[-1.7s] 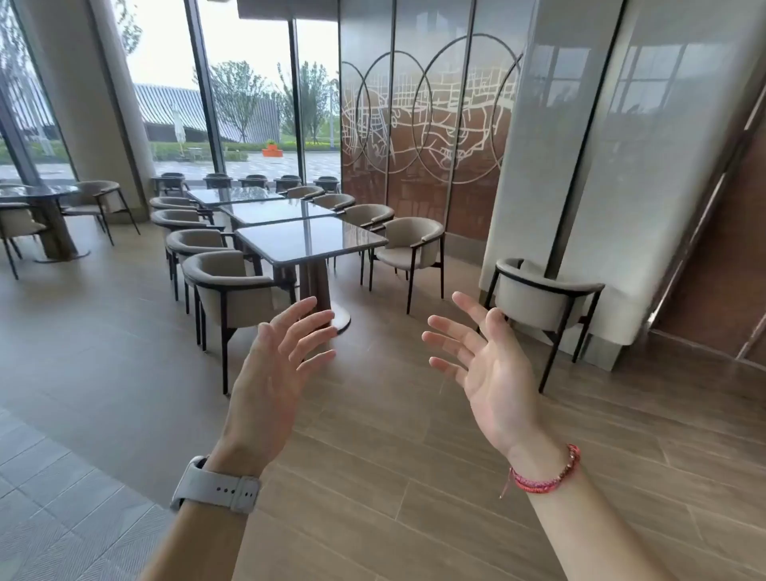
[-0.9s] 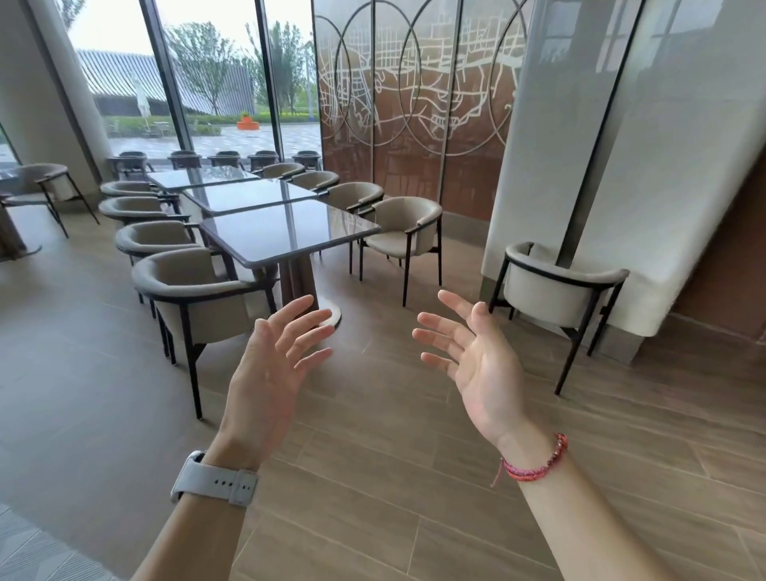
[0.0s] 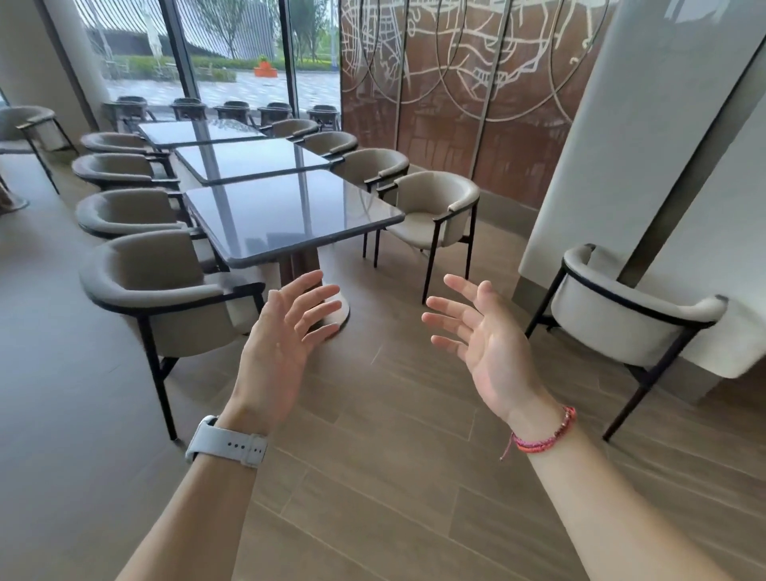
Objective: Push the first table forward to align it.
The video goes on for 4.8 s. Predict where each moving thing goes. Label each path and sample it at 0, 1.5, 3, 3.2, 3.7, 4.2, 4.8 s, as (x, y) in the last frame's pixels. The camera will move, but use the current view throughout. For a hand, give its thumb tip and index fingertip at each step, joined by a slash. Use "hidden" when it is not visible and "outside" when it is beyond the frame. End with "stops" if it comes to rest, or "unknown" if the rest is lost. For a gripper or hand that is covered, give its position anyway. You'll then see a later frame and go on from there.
left hand: (295, 286)/(324, 274) (361, 164)/(363, 176) (358, 183)/(355, 189) (356, 201)/(349, 209) (343, 221)/(330, 224) stops
right hand: (481, 285)/(443, 281) (416, 173)/(404, 182) (385, 177)/(378, 184) (374, 191)/(368, 198) (358, 212)/(356, 218) (353, 223)/(353, 219) (354, 222)/(353, 218)

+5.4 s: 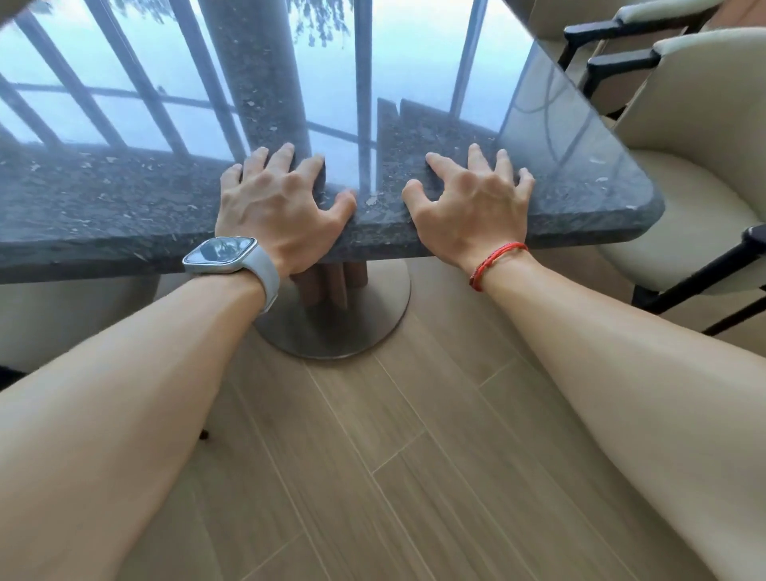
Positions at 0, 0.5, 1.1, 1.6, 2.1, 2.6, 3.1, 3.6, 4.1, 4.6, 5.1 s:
dark stone-top square pedestal table: (281, 66) (280, 70) (282, 69) (282, 66) (289, 69) (295, 63) (303, 59) (306, 59) (301, 63) (290, 39) (271, 51)
left hand: (349, 189)/(316, 169) (349, 189)/(315, 172) (350, 188)/(317, 169) (352, 189)/(317, 165) (361, 183)/(324, 160) (374, 174)/(334, 152) (386, 161)/(346, 148) (392, 156)/(349, 150) (388, 159)/(346, 147) (384, 151)/(358, 143) (280, 65)/(306, 83)
right hand: (413, 184)/(428, 160) (414, 187)/(425, 166) (414, 185)/(428, 165) (415, 185)/(427, 174) (422, 177)/(432, 165) (430, 166)/(436, 156) (442, 152)/(446, 145) (446, 150)/(450, 148) (445, 146)/(444, 131) (424, 153)/(442, 126) (413, 44)/(424, 21)

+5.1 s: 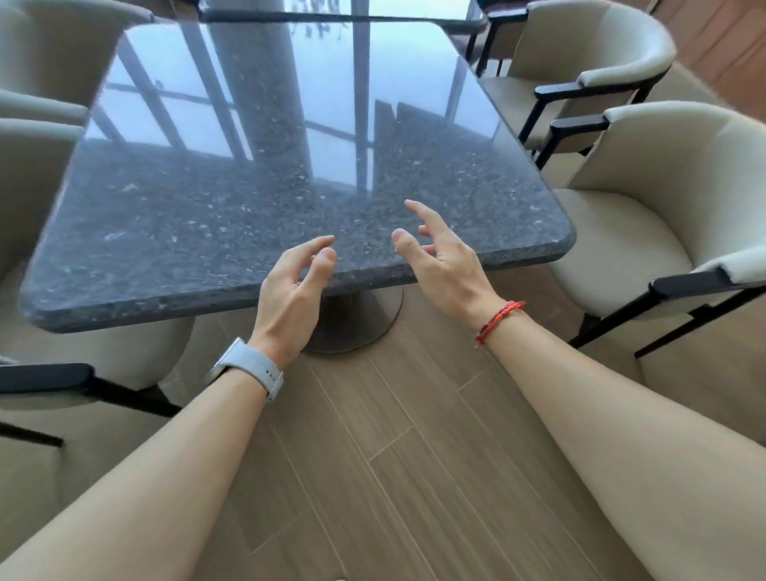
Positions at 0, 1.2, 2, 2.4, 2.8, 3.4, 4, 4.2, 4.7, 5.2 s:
dark stone-top square pedestal table: (293, 129) (293, 129) (268, 160) (269, 149) (266, 137) (256, 146) (244, 152) (238, 151) (223, 156) (208, 160)
left hand: (329, 252)/(337, 236) (88, 303)/(116, 286) (146, 277)/(128, 248) (142, 276)/(130, 246) (143, 276)/(129, 248) (143, 272)/(128, 247) (131, 259)/(122, 237) (125, 258)/(117, 237) (109, 245)/(105, 223) (105, 240)/(103, 218)
right hand: (397, 230)/(405, 200) (162, 288)/(187, 253) (194, 262)/(221, 232) (201, 260)/(224, 233) (190, 269)/(221, 235) (191, 265)/(223, 243) (178, 258)/(213, 243) (174, 257)/(209, 243) (157, 248)/(197, 242) (152, 245)/(192, 239)

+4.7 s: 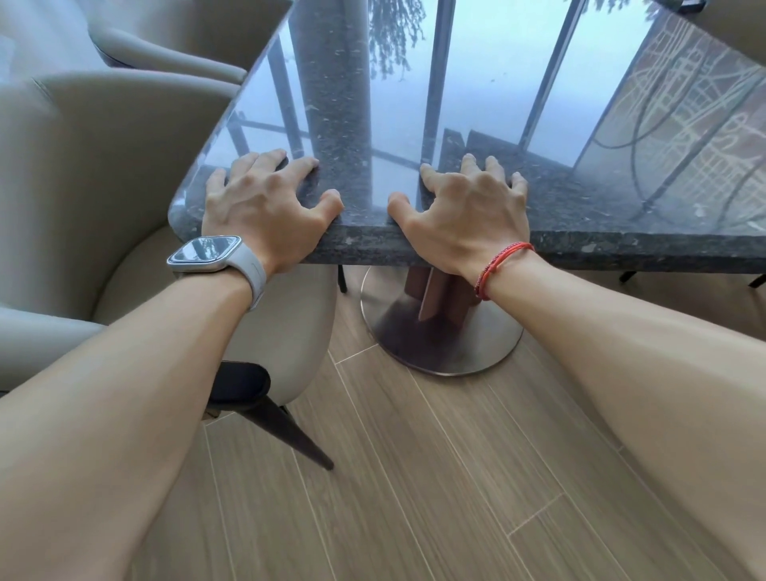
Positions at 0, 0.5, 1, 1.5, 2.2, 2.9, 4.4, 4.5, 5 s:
dark stone-top square pedestal table: (473, 84) (462, 82) (475, 86) (566, 28) (597, 49) (594, 88) (601, 101) (600, 98) (614, 60)
left hand: (333, 187)/(312, 165) (325, 181)/(308, 160) (320, 186)/(303, 173) (498, 196)/(454, 165) (551, 192)/(503, 163) (545, 195)/(496, 178) (546, 193)/(497, 185) (546, 193)/(498, 184) (577, 197)/(515, 177)
right hand: (397, 196)/(427, 200) (390, 192)/(419, 196) (400, 189)/(419, 196) (519, 180)/(525, 150) (653, 190)/(655, 167) (617, 202)/(618, 177) (621, 200)/(616, 185) (622, 201)/(615, 188) (662, 197)/(648, 195)

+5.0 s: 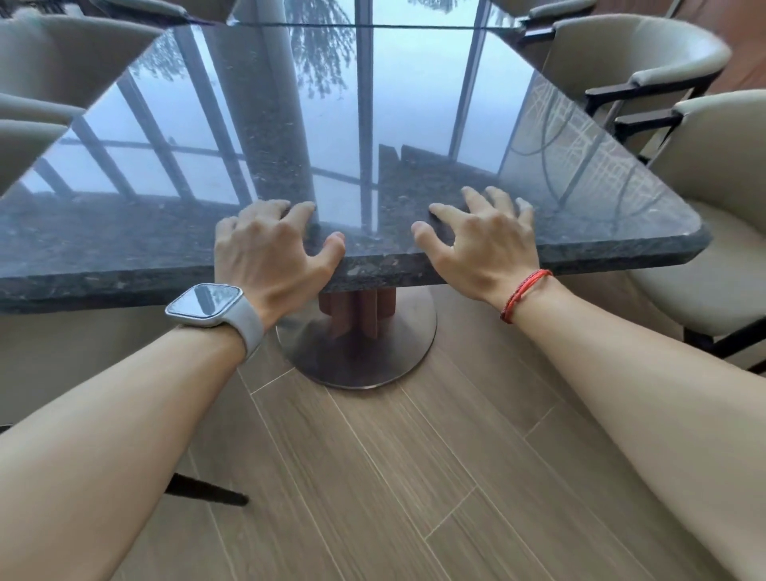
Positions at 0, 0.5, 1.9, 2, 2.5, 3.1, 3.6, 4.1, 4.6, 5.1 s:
dark stone-top square pedestal table: (347, 113) (368, 130) (351, 121) (344, 119) (339, 133) (326, 126) (326, 126) (321, 125) (329, 119) (327, 114)
left hand: (337, 232)/(308, 212) (375, 240)/(343, 220) (388, 237)/(355, 214) (381, 233)/(350, 222) (212, 230)/(203, 229) (206, 234)/(200, 216) (175, 222)/(177, 205) (174, 222)/(176, 204) (177, 224)/(176, 208) (374, 224)/(352, 199)
right hand: (419, 224)/(432, 219) (456, 225)/(458, 208) (465, 221)/(466, 214) (452, 218)/(463, 221) (259, 235)/(298, 232) (257, 235)/(289, 225) (229, 232)/(270, 231) (223, 231)/(266, 231) (230, 231)/(268, 234) (417, 216)/(434, 209)

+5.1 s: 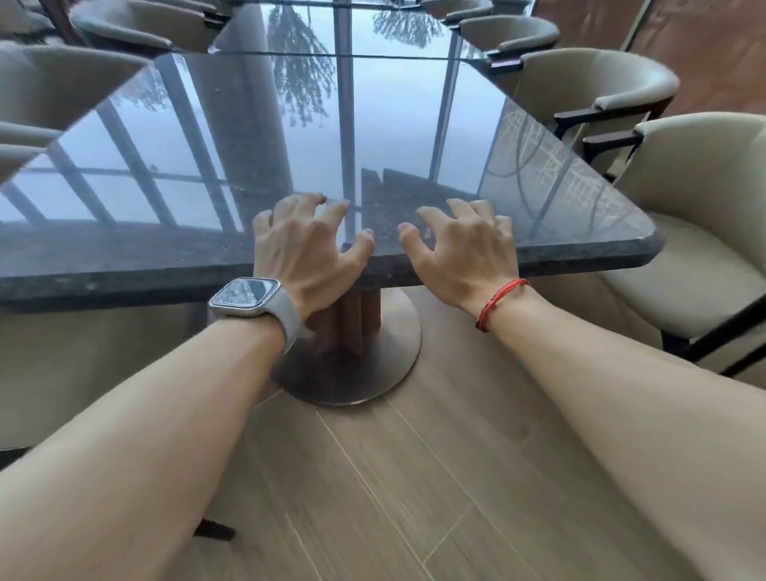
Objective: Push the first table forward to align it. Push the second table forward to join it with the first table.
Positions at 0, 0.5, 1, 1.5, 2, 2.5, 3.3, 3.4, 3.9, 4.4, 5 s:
dark stone-top square pedestal table: (317, 132) (338, 140) (357, 143) (340, 136) (322, 97) stops
left hand: (366, 231)/(344, 210) (423, 240)/(390, 232) (431, 234)/(398, 221) (432, 237)/(398, 222) (432, 151)/(417, 138) unknown
right hand: (407, 223)/(423, 218) (461, 221)/(462, 217) (475, 223)/(468, 223) (473, 223)/(466, 209) (478, 149)/(478, 142) outside unknown

